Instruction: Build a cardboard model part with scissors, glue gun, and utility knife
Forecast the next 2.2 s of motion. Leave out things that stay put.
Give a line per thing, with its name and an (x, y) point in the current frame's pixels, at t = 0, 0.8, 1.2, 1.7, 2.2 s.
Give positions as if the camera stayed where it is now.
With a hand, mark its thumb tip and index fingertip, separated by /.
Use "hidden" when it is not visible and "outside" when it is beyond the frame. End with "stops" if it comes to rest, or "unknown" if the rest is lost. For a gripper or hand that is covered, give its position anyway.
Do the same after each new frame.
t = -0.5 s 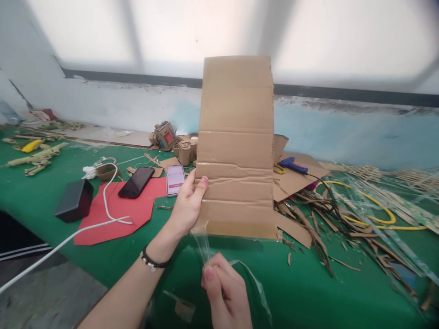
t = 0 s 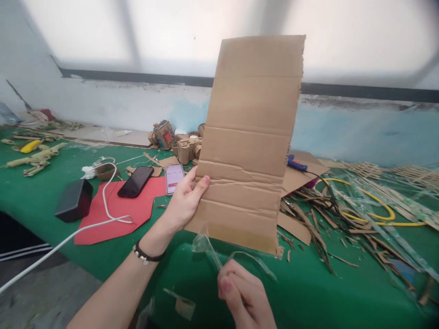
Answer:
creased rectangular cardboard sheet: (247, 146) (221, 140) (219, 141) (209, 138) (217, 144)
clear packing tape strip: (211, 252) (216, 254) (218, 255) (201, 253) (204, 255)
left hand: (217, 175)/(217, 165) (197, 171)/(197, 163) (193, 171)/(191, 160) (186, 180)/(183, 171) (186, 178)/(183, 169)

